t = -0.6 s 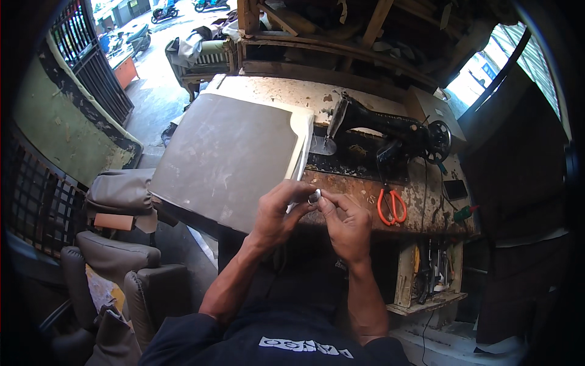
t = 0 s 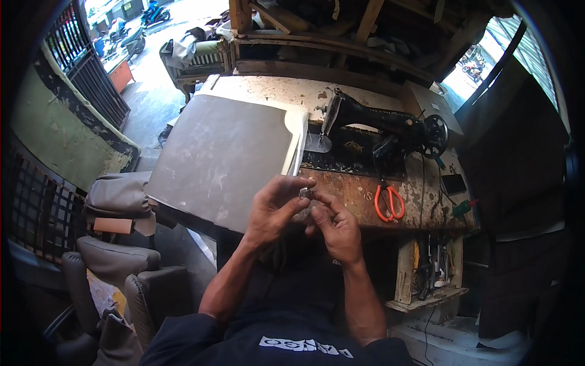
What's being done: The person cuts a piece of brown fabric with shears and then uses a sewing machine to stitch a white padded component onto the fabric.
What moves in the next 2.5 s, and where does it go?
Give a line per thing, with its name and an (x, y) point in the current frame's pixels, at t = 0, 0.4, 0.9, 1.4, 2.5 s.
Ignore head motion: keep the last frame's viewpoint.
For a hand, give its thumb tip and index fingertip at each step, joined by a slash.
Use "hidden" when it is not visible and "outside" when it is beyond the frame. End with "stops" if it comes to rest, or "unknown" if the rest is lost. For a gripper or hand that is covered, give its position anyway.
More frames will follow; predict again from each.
thin sewing thread: hidden hidden (315, 214) (292, 324) hidden
left hand: (305, 202)/(306, 184) (305, 201)/(306, 192) (300, 197)/(300, 186) (228, 289)/(230, 267) (216, 361)/(191, 347)
right hand: (320, 204)/(314, 199) (320, 218)/(314, 214) (328, 238)/(324, 232) (390, 341)/(390, 339) (409, 357)/(406, 362)

